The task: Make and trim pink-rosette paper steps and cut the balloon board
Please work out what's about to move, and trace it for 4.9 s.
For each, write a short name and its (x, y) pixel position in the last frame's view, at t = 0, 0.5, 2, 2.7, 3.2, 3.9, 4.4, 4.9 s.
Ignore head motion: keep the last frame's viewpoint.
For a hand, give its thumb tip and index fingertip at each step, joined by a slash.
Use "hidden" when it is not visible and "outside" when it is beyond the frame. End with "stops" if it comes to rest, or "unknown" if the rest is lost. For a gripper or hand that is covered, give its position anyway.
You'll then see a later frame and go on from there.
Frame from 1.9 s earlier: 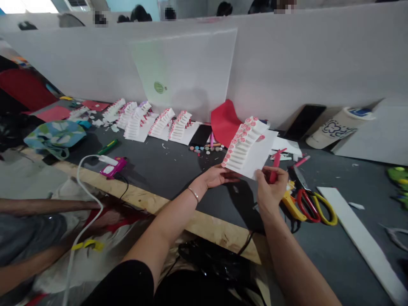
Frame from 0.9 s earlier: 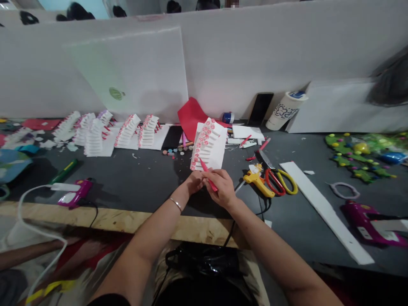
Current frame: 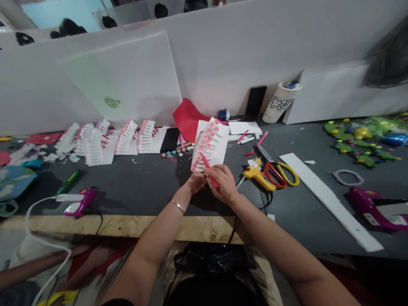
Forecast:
white paper steps with pink rosettes: (210, 145) hidden (211, 145) (207, 145) (204, 143) (227, 130) (335, 137) (335, 148)
pink marker pen: (209, 170) (211, 174) (218, 163) hidden hidden (207, 165) (206, 163) (209, 162)
right hand: (207, 180)/(201, 170) (208, 180)/(202, 171) (215, 172)/(209, 163) (214, 167)/(217, 156) (215, 164)/(212, 161) (241, 150)/(240, 151) (382, 128)/(359, 137) (229, 166)/(229, 163)

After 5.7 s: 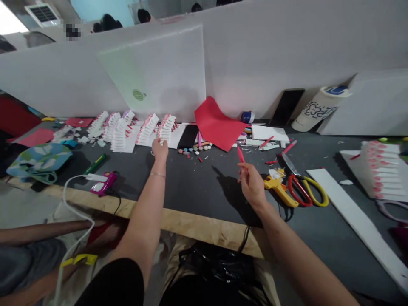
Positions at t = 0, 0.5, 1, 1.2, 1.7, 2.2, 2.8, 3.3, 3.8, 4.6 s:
white paper steps with pink rosettes: (170, 131) (171, 132) (175, 127) (176, 126) (174, 128) (172, 129) (223, 151) (234, 161) stops
pink marker pen: (242, 160) (241, 159) (243, 156) (243, 157) (242, 158) (242, 160) (244, 169) (248, 164) (242, 163) (242, 163)
left hand: (165, 142)/(162, 140) (164, 136)/(162, 140) (164, 129)/(167, 130) (164, 128)/(169, 130) unknown
right hand: (242, 171)/(237, 167) (241, 172)/(236, 167) (243, 169)/(236, 165) (243, 170)/(235, 165) (243, 171)/(235, 166) (241, 172)/(234, 167) (237, 180)/(234, 178) (244, 176)/(241, 164) (240, 176)/(234, 167) (240, 175)/(234, 165)

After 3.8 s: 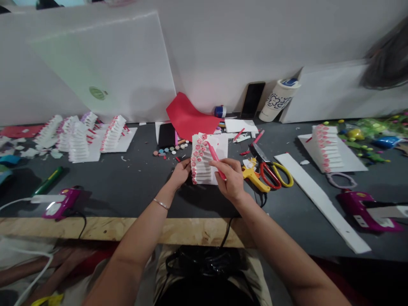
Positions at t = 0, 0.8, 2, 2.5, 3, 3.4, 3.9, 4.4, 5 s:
white paper steps with pink rosettes: (330, 150) (330, 150) (330, 150) (294, 135) (260, 120) (192, 148) (192, 155) (193, 156) (206, 131)
white paper steps with pink rosettes: (208, 158) (209, 158) (201, 154) (195, 150) (188, 146) (150, 149) (157, 152) (163, 153) (154, 147)
pink marker pen: (215, 160) (215, 160) (356, 119) (323, 123) (291, 127) (220, 156) (216, 163) (216, 164) (219, 156)
left hand: (197, 163)/(199, 165) (196, 164)/(199, 165) (192, 157)/(190, 158) unknown
right hand: (215, 173)/(209, 164) (215, 172)/(208, 162) (340, 123)/(332, 127) unknown

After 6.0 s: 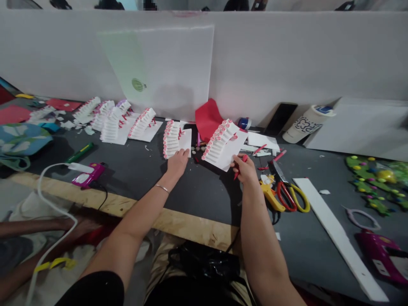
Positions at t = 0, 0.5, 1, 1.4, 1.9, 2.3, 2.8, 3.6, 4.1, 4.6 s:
white paper steps with pink rosettes: (224, 145) (225, 145) (222, 149) (225, 152) (227, 155) (228, 156) (228, 158) (226, 158) (228, 156) (230, 156)
white paper steps with pink rosettes: (177, 140) (170, 134) (190, 140) (197, 143) (199, 146) (201, 147) (201, 148) (198, 152) (199, 151) (201, 151)
pink marker pen: (240, 167) (241, 166) (241, 167) (246, 166) (245, 163) (245, 164) (245, 163) (246, 163) (250, 164) (252, 164)
left hand: (186, 158)/(188, 151) (176, 151)/(180, 146) (195, 159)/(199, 153) (203, 164)/(205, 161) (208, 172)/(210, 164) (210, 170)/(212, 166) (207, 165)/(207, 161) (186, 155)/(189, 157) stops
right hand: (230, 153)/(238, 157) (231, 153)/(238, 157) (229, 156)/(236, 158) (233, 159)/(238, 157) (237, 163)/(238, 157) (238, 163)/(237, 159) (239, 163)/(237, 160) (234, 164)/(235, 161) (239, 163)/(238, 159) (240, 162)/(243, 157)

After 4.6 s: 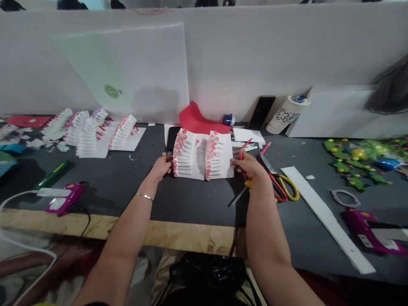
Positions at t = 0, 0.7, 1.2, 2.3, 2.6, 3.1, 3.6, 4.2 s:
white paper steps with pink rosettes: (219, 156) (214, 158) (180, 139) (165, 138) stops
white paper steps with pink rosettes: (189, 156) (184, 156) hidden (136, 141) stops
pink marker pen: (242, 162) (236, 160) (202, 144) (250, 164) (261, 163) (250, 168) (224, 173) (222, 175)
right hand: (230, 161)/(232, 156) (225, 160)/(225, 155) (192, 141)/(192, 139) (251, 151)/(239, 162) (265, 160)/(257, 158) (248, 167)/(245, 164) (227, 173)/(225, 172) (224, 174)/(223, 175)

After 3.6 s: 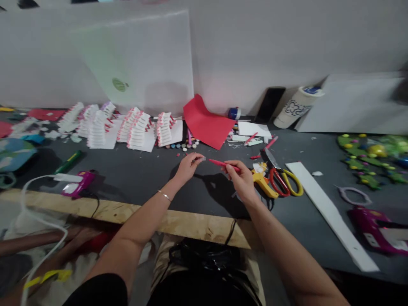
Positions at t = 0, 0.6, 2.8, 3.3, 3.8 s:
white board with green balloon print: (139, 66) (139, 66) outside outside (245, 58)
left hand: (202, 159)/(204, 159) (209, 164)/(211, 164) (208, 170)/(204, 176) (201, 160)/(201, 166) (175, 143)/(192, 147)
right hand: (228, 165)/(226, 164) (226, 166)/(225, 167) (195, 35)/(200, 45) (251, 92)/(256, 106) (252, 160)/(251, 168)

